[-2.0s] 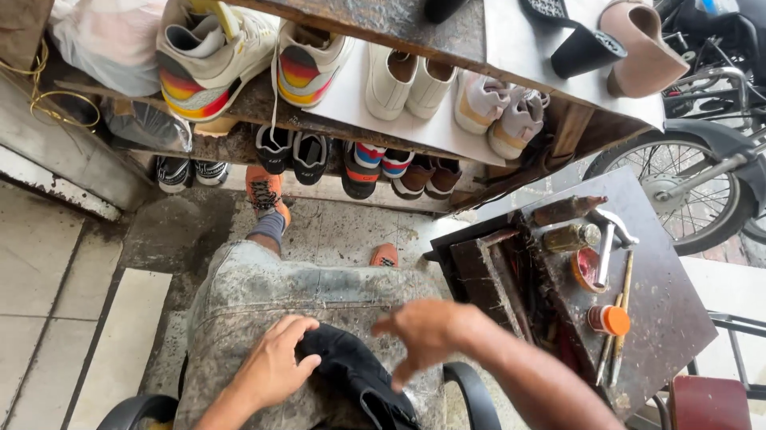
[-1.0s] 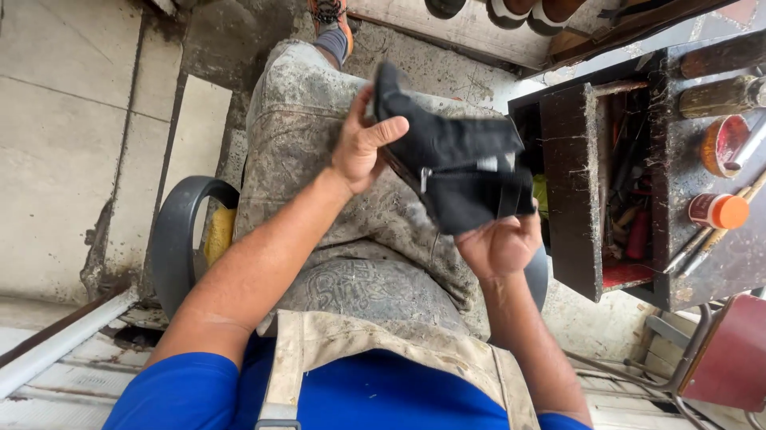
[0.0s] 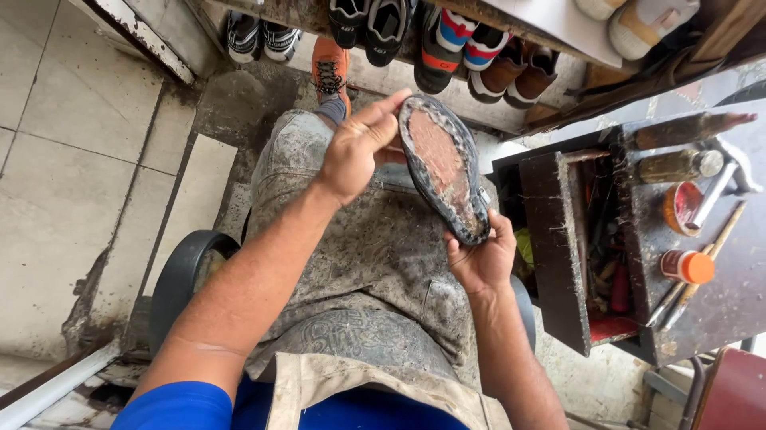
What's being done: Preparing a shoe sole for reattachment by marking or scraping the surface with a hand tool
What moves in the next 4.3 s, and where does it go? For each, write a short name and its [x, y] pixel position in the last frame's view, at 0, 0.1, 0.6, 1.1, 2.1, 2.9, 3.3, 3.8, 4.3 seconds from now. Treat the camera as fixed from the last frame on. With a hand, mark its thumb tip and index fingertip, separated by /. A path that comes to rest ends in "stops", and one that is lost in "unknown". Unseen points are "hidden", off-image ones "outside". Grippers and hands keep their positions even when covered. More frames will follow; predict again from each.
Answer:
black ankle boot with side zipper: [443, 170] [449, 170] [446, 172] outside hidden hidden hidden hidden hidden
black ankle boot with gold buckle: hidden hidden hidden hidden outside [466, 167] [471, 168] [450, 172] [478, 162]
black heeled rubber sole: outside outside outside outside outside [367, 218] [361, 221] [382, 227] [365, 229]
left hand: [390, 113]/[406, 93] [404, 127]/[416, 93] [420, 147]/[416, 90] [417, 273]/[441, 223] [348, 220]/[328, 167] [384, 237]/[385, 173] [358, 258]/[369, 237] [361, 186]/[360, 120] [354, 232]/[379, 149]
right hand: [489, 211]/[463, 210] [489, 212]/[457, 212] [489, 218]/[469, 212] outside outside [503, 190]/[493, 163] [525, 175]/[500, 156] [489, 208]/[496, 160] [533, 168]/[502, 141]

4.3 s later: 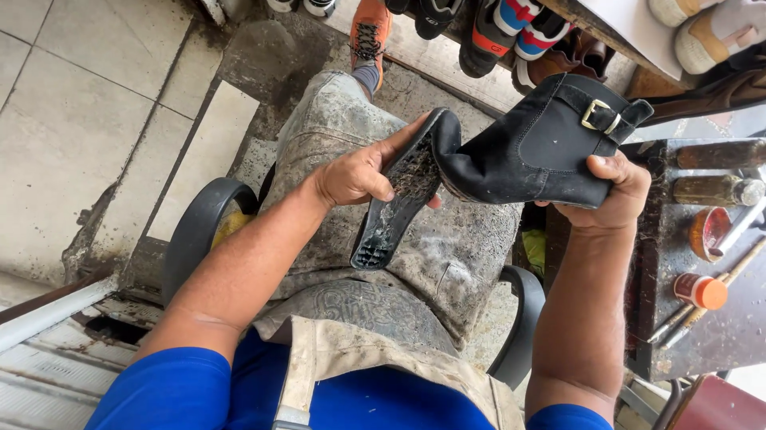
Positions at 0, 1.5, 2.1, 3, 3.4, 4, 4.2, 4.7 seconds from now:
black ankle boot with gold buckle: [539, 146] [476, 183] [397, 234] [463, 264] stops
black heeled rubber sole: [401, 197] [390, 178] [387, 127] [375, 121] [389, 102] [389, 123] [408, 153] [377, 54]
left hand: [393, 197]/[433, 117] [378, 116]/[387, 125] [369, 101]/[369, 115] [359, 111]/[363, 54] [384, 130]/[385, 63] [399, 106]/[387, 103] [398, 110]/[411, 138] [291, 110]/[294, 106]
right hand: [592, 161]/[562, 129] [513, 236]/[490, 215] [434, 285]/[435, 278] [449, 233]/[459, 196] [416, 151]/[414, 165] [419, 167]/[388, 162] [426, 190]/[385, 168] [410, 110]/[418, 59]

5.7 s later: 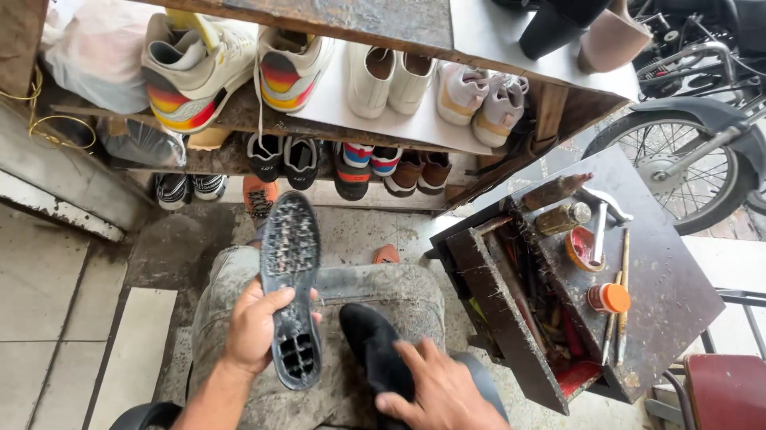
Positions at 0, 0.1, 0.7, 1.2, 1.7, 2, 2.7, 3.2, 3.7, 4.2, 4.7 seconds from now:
black ankle boot with gold buckle: [377, 352] [383, 361] [577, 181] [447, 4] hidden hidden hidden hidden hidden hidden hidden
black heeled rubber sole: [291, 287] [285, 276] [259, 301] [256, 305] [257, 297] [262, 296] [266, 293] [271, 288] [274, 283] [273, 287] [288, 281]
wooden tool drawer with red interior: [527, 313] [527, 313] [527, 313] [527, 313] [528, 279] [522, 306] [520, 311] [520, 305] stops
large flat metal file: hidden hidden hidden hidden hidden hidden [493, 292] [489, 287] [515, 279] stops
left hand: [290, 293]/[296, 272] [288, 290]/[291, 262] [262, 320]/[266, 295] [258, 320]/[262, 297] [258, 325]/[264, 293] [264, 323]/[267, 289] [264, 314]/[263, 282] [269, 313]/[270, 287] [272, 309]/[272, 284] [274, 310]/[272, 284] [290, 308]/[285, 283]
right hand: [373, 398]/[390, 344] [396, 413]/[405, 360] [516, 231]/[482, 214] [525, 1]/[514, 5] [489, 294]/[503, 275] [509, 338]/[528, 322] [501, 359]/[507, 346] [491, 338]/[515, 327] [531, 320]/[547, 327] [509, 371]/[526, 337] [505, 358]/[526, 350]

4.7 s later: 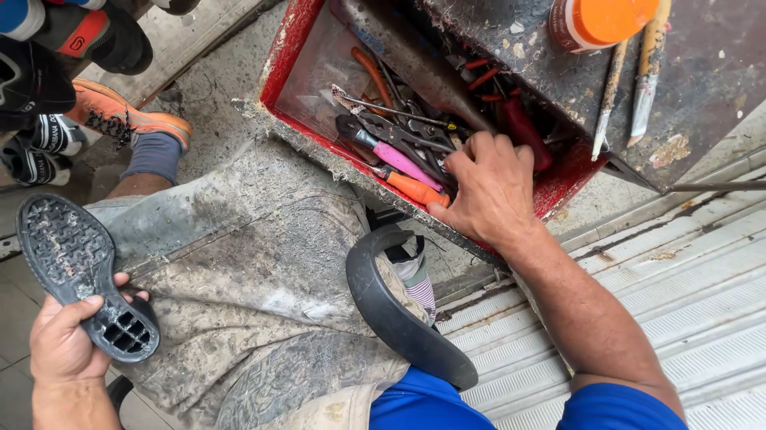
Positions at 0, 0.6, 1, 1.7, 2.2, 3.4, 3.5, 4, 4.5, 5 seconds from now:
black heeled rubber sole: [81, 272] [85, 272] [101, 283] [81, 274] [87, 280] [80, 273] [90, 284] [98, 313] [95, 294] [113, 297]
orange-handled awl: [413, 188] [410, 168] [408, 158] [402, 169] [402, 169] [444, 96] [428, 101] [391, 173] [380, 177] [380, 177]
large flat metal file: [407, 62] [407, 62] [407, 62] [414, 53] [420, 45] hidden hidden [383, 88] [375, 86] [394, 89]
pink-handled tool: [401, 161] [392, 143] [395, 134] [402, 150] stops
dark metal pliers: [409, 139] [414, 131] [421, 130] [437, 119] [398, 122] [398, 122] [398, 122] hidden hidden hidden
dark red-handled screwdriver: [524, 131] [524, 131] [524, 131] [524, 131] [524, 131] [524, 131] [524, 131] [524, 131] [524, 131] [489, 157]
left hand: [100, 303]/[92, 267] [100, 301]/[86, 264] [102, 299]/[129, 278] [96, 305]/[86, 265] [97, 305]/[100, 275] [89, 301]/[100, 275] [88, 302]/[119, 279] [89, 321]/[119, 294] [99, 330]/[126, 306] [115, 331]/[145, 304]
right hand: [426, 200]/[459, 172] [418, 183]/[456, 173] [418, 174]/[465, 168] [471, 118]/[496, 99] [406, 194]/[420, 119] [432, 113]/[458, 78] [426, 124]/[445, 88] [381, 200]/[396, 166] [394, 146]/[405, 116] [454, 151]/[480, 133]

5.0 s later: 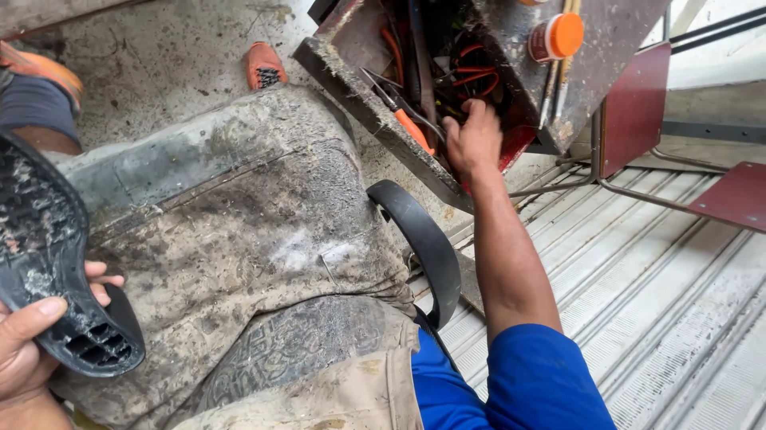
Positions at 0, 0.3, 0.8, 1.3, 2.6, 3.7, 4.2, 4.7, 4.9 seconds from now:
black heeled rubber sole: [48, 257] [44, 257] [37, 255] [40, 235] [23, 250] [34, 259] [57, 259] [60, 270] [46, 268]
large flat metal file: [423, 60] [423, 60] [423, 60] [421, 40] [365, 43] [376, 65] stops
dark red-handled screwdriver: [460, 131] [447, 140] [471, 127] [474, 148] stops
left hand: [58, 302]/[92, 271] [47, 293]/[87, 262] [43, 288]/[80, 267] [68, 287]/[91, 269] [41, 290]/[71, 271] [52, 312]/[84, 290] [64, 302]/[101, 262] [63, 297]/[98, 277] [51, 294]/[79, 265]
right hand: [452, 116]/[467, 106] [460, 135]/[459, 126] [470, 122]/[477, 116] [422, 91]/[432, 54] [367, 54]/[375, 9] [430, 59]/[462, 46] [405, 115]/[418, 102] [477, 107]/[499, 84] [474, 99]/[486, 88]

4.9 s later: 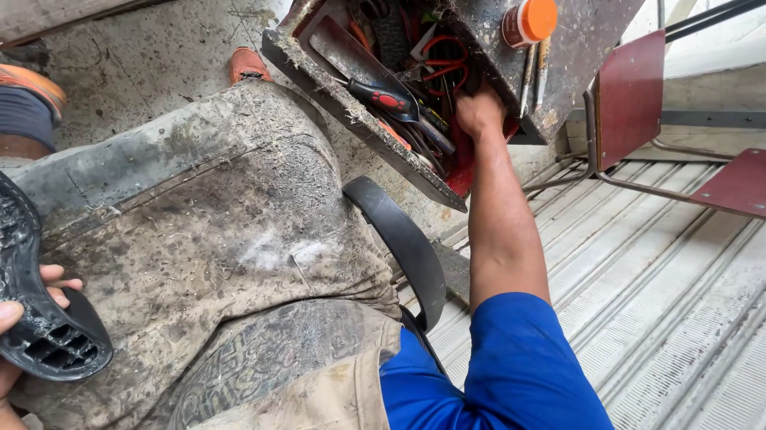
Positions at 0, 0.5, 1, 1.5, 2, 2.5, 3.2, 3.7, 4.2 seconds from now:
black heeled rubber sole: [22, 277] [10, 298] [1, 288] outside [23, 267] [17, 261] [13, 269] [15, 273] [16, 262]
yellow sponge block: hidden [487, 100] [487, 100] [439, 78] [385, 52] [364, 51] stops
tan leather scrap: hidden hidden hidden hidden [361, 72] [318, 44] stops
left hand: [25, 303]/[58, 274] [6, 289]/[39, 264] [5, 296]/[36, 274] [9, 295]/[46, 269] [28, 286]/[57, 266] [22, 290]/[57, 288] [14, 303]/[55, 287] [19, 307]/[59, 273] [36, 313]/[68, 295]
right hand: [459, 95]/[473, 85] [443, 97]/[452, 89] [386, 107]/[396, 79] [446, 86]/[464, 90] [390, 76]/[386, 80] [391, 110]/[413, 84] [374, 161]/[386, 152] [368, 151]/[384, 126] [410, 29]/[430, 22]

